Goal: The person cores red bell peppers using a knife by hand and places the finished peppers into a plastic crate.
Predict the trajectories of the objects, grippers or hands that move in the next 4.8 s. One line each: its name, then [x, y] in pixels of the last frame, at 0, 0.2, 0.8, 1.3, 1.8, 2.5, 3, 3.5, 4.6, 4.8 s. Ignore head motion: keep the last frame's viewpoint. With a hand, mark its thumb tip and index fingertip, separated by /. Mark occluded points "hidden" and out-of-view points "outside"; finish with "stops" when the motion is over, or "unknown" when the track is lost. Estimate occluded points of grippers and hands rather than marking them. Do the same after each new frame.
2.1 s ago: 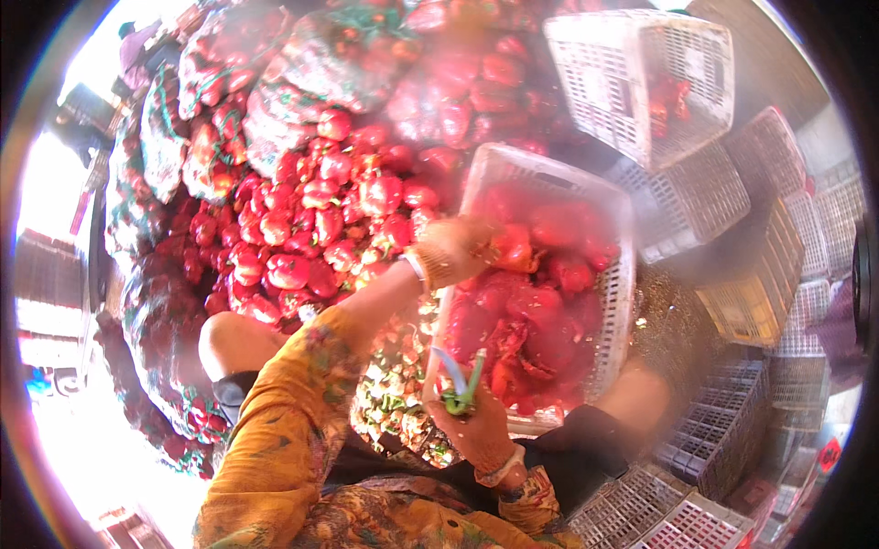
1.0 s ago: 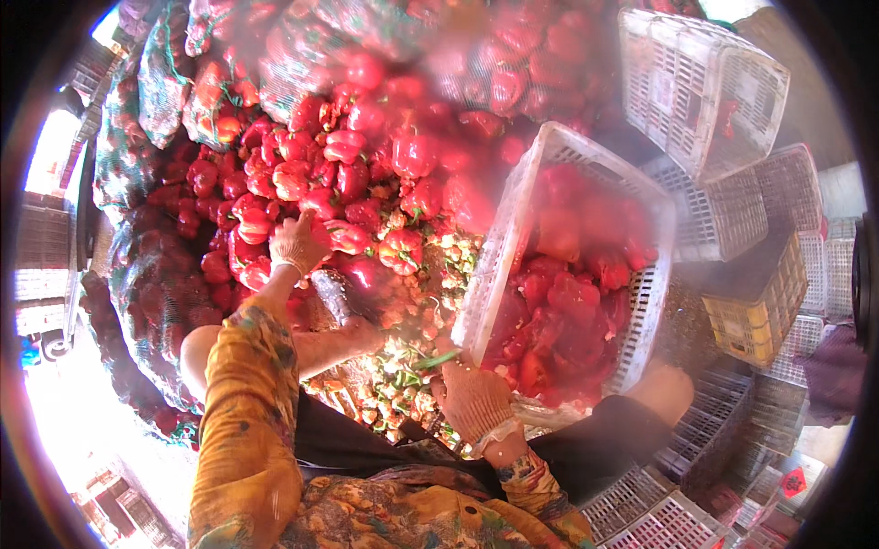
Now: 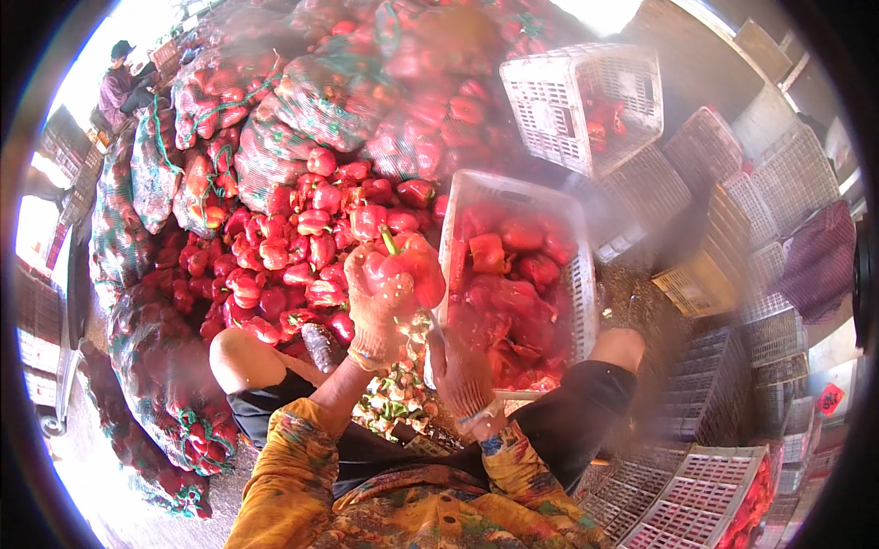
small curved knife: [435, 327] [465, 338] [509, 306] [545, 369] [522, 315] [516, 320] [549, 327] [584, 334] [450, 356] [448, 369]
large red bell pepper: [407, 272] [415, 258] [478, 324] [506, 323] [497, 316] [490, 316] [481, 344] [481, 303] hidden hidden
left hand: [410, 282]/[372, 243] [408, 268]/[385, 229] [481, 343]/[476, 297] [476, 300]/[506, 309] [495, 352]/[497, 283] [493, 337]/[488, 304] [486, 329]/[497, 329] [474, 330]/[483, 304] [384, 229]/[351, 214] [385, 232]/[349, 214]
right hand: [433, 343]/[440, 343] [455, 353]/[464, 338] [491, 346]/[492, 302] [541, 340]/[521, 315] [503, 317]/[497, 309] [492, 329]/[491, 324] [490, 347]/[491, 329] [569, 313]/[569, 299] [433, 359]/[429, 354] [431, 370]/[431, 362]

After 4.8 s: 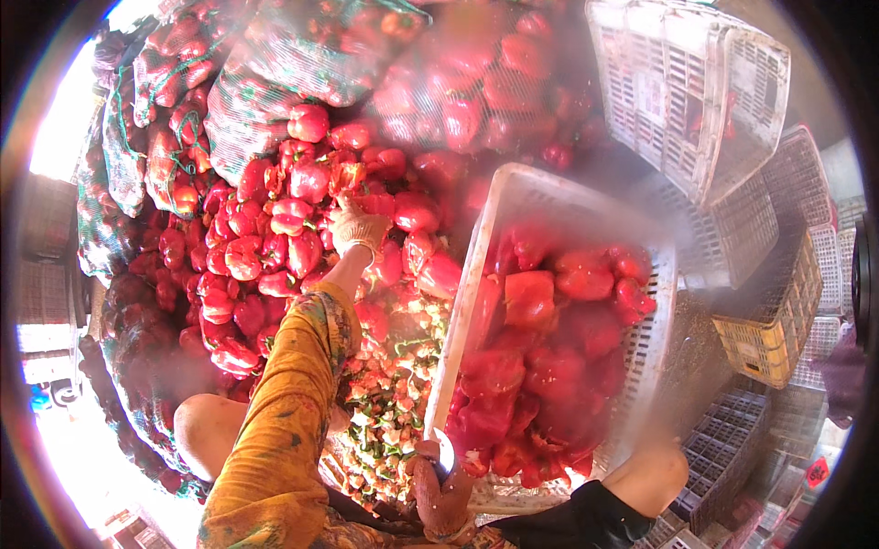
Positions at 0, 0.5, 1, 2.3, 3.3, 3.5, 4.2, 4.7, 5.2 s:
small curved knife: [442, 463] [462, 438] [450, 461] hidden [477, 475] [503, 430] [644, 437] [658, 452] [640, 449]
red bell pepper: [375, 206] [369, 207] [368, 207] [452, 391] [453, 403] [457, 395] [376, 349] [512, 218] [492, 234]
pale pepper core: hidden hidden hidden hidden hidden [453, 446] [615, 419] [635, 428] [602, 435]
left hand: [386, 220]/[338, 193] [370, 234]/[349, 219] [371, 218]/[338, 207] [422, 482]/[420, 436] [414, 388]/[417, 388] [416, 385]/[418, 379] [391, 394]/[379, 349] [516, 260]/[526, 219] [549, 219]/[547, 212]
right hand: [420, 463]/[422, 448] [436, 442]/[432, 431] [426, 459]/[426, 445] [434, 444]/[442, 433] [458, 477]/[455, 465] [492, 425]/[467, 431] [661, 419]/[638, 412] [673, 430]/[655, 421] [635, 437]/[623, 431]

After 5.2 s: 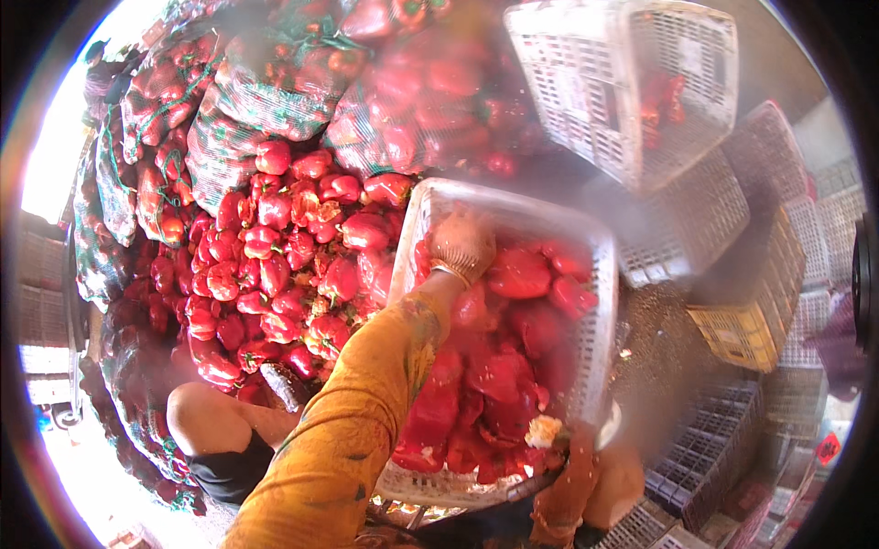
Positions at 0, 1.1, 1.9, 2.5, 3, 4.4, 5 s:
small curved knife: [588, 446] [397, 456] [407, 385] [403, 457] [438, 461] [565, 415] [627, 450]
red bell pepper: [365, 231] [371, 223] [334, 341] [373, 436] [401, 429] [466, 307] [466, 307]
pale pepper core: hidden hidden hidden hidden hidden [506, 409] [637, 412]
left hand: [488, 228]/[486, 221] [380, 221]/[351, 235] [349, 382]/[307, 325] [363, 437]/[361, 424] [382, 395]/[380, 397] [510, 432]/[519, 398] [494, 441]/[512, 417]
right hand: [580, 434]/[569, 428] [378, 456]/[378, 452] [372, 401]/[387, 368] [394, 459]/[386, 447] [414, 462]/[407, 455] [539, 417]/[525, 405] [651, 429]/[654, 398]

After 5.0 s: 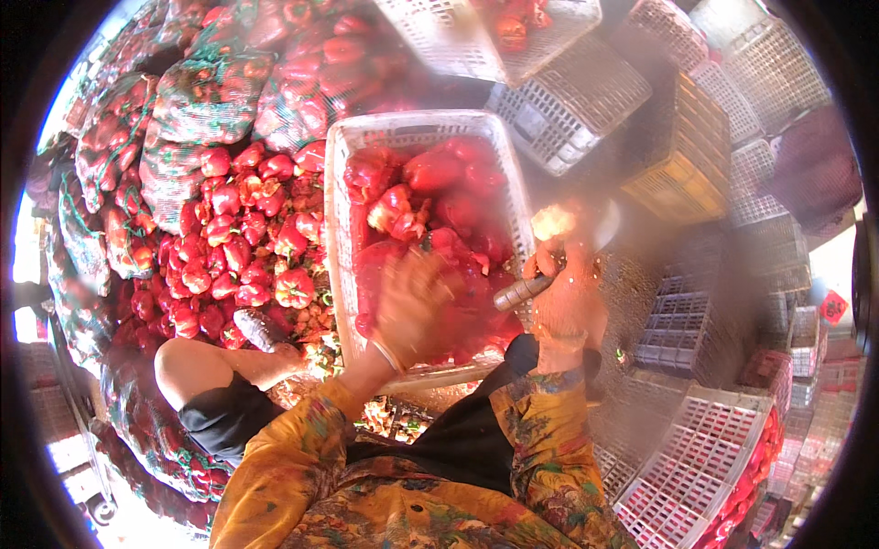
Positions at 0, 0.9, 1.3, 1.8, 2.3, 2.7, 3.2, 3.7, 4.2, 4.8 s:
small curved knife: [563, 264] [544, 264] [485, 269] [343, 334] [354, 343] [353, 334] [351, 343] [362, 305] [267, 322] [333, 352]
pale pepper core: [552, 222] [515, 230] [440, 257] hidden hidden hidden hidden hidden hidden hidden
red-orange bell pepper: [294, 288] [294, 288] [294, 288] [294, 288] [294, 288] [294, 288] [328, 273] [293, 283] [201, 325] [212, 374]
left hand: [449, 312]/[453, 279] [449, 285]/[442, 277] [336, 248]/[340, 242] [293, 314]/[287, 311] [318, 290]/[288, 275] [319, 307]/[295, 282] [351, 290]/[338, 258] [288, 281]/[288, 275] [249, 320]/[210, 291] [242, 340]/[234, 310]
right hand: [571, 231]/[565, 209] [538, 235]/[526, 241] [469, 242]/[451, 250] [340, 351]/[336, 345] [341, 352]/[338, 351] [337, 344]/[333, 338] [339, 354]/[333, 353] [347, 295]/[342, 308] [269, 340]/[274, 331] [324, 363]/[340, 351]

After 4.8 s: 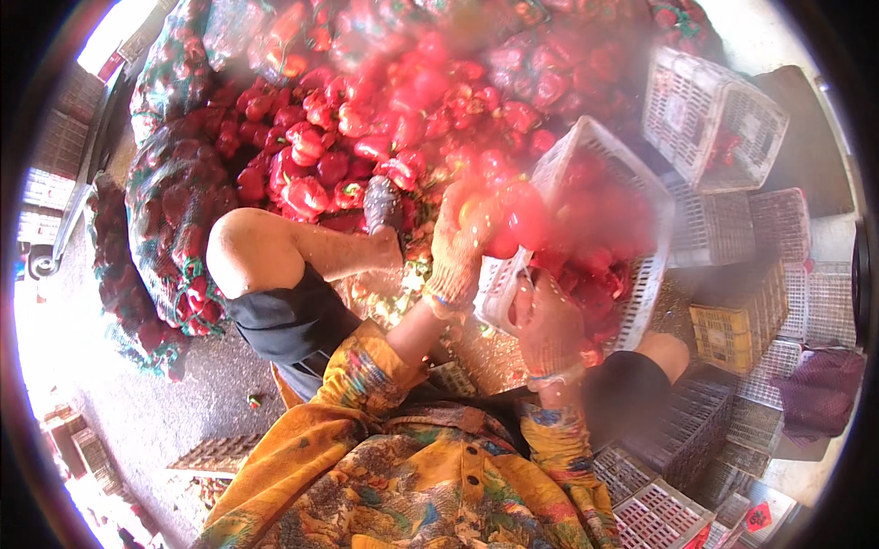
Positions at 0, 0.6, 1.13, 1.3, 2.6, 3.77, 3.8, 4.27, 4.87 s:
small curved knife: [529, 279] [571, 271] [604, 319] [614, 317] [588, 287] [595, 310] [591, 307] [602, 309] [565, 268]
red-orange bell pepper: [508, 220] [564, 278] [593, 293] [607, 283] [593, 270] [603, 299] [601, 296] hidden hidden
left hand: [493, 211]/[480, 179] [537, 301]/[531, 233] [515, 278]/[534, 261] [514, 252]/[538, 243] [563, 289]/[546, 228] [555, 270]/[570, 271] [551, 262]/[567, 268] [516, 304]/[518, 297] [466, 239]/[464, 239]
right hand: [521, 282]/[527, 281] [526, 312]/[552, 266] [596, 324]/[581, 310] [600, 313]/[597, 294] [547, 282]/[561, 267] [575, 310]/[568, 306] [571, 310]/[568, 303] [570, 324]/[569, 306] [555, 263]/[536, 272]

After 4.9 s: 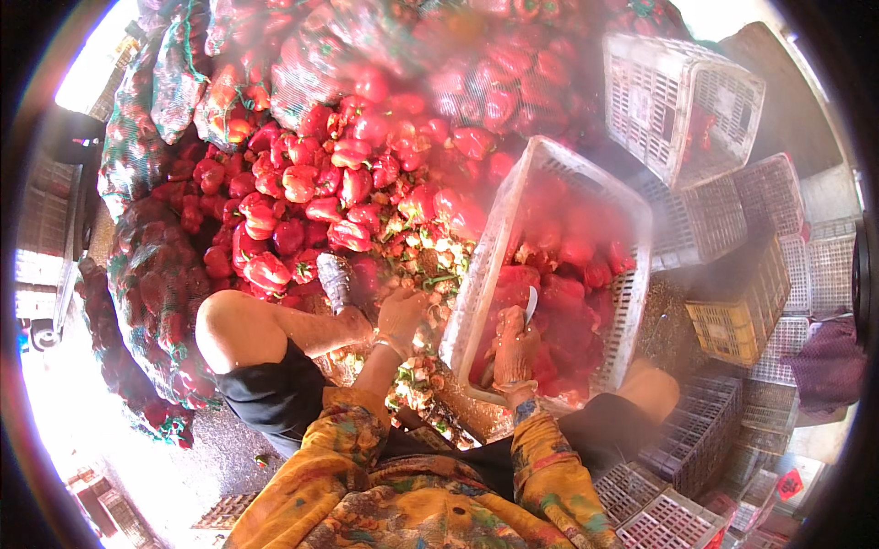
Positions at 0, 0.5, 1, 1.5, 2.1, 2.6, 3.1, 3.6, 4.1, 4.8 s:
small curved knife: [527, 313] [502, 332] [499, 315] [558, 306] [579, 352] [569, 319] [561, 359] [561, 347] [519, 355] [512, 347]
small red bell pepper: [448, 206] [442, 199] [427, 217] [520, 306] [554, 317] [543, 326] [561, 316] [507, 352] hidden hidden
smooth red bell pepper: [468, 221] [468, 221] [468, 221] [468, 221] [468, 221] [468, 221] [468, 221] [468, 221] [468, 221] [437, 240]
left hand: [423, 293]/[422, 292] [451, 216]/[451, 193] [415, 230]/[413, 207] [510, 342]/[523, 311] [514, 337]/[523, 299] [539, 344]/[548, 314] [532, 336]/[532, 324] [475, 264]/[474, 258] [465, 229]/[453, 235] [427, 242]/[416, 223]
right hand: [515, 310]/[497, 322] [488, 324]/[478, 334] [485, 309]/[473, 326] [534, 303]/[545, 301] [613, 314]/[602, 307] [553, 318]/[557, 318] [602, 324]/[588, 325] [535, 342]/[531, 339] [509, 347]/[493, 347] [500, 344]/[479, 344]

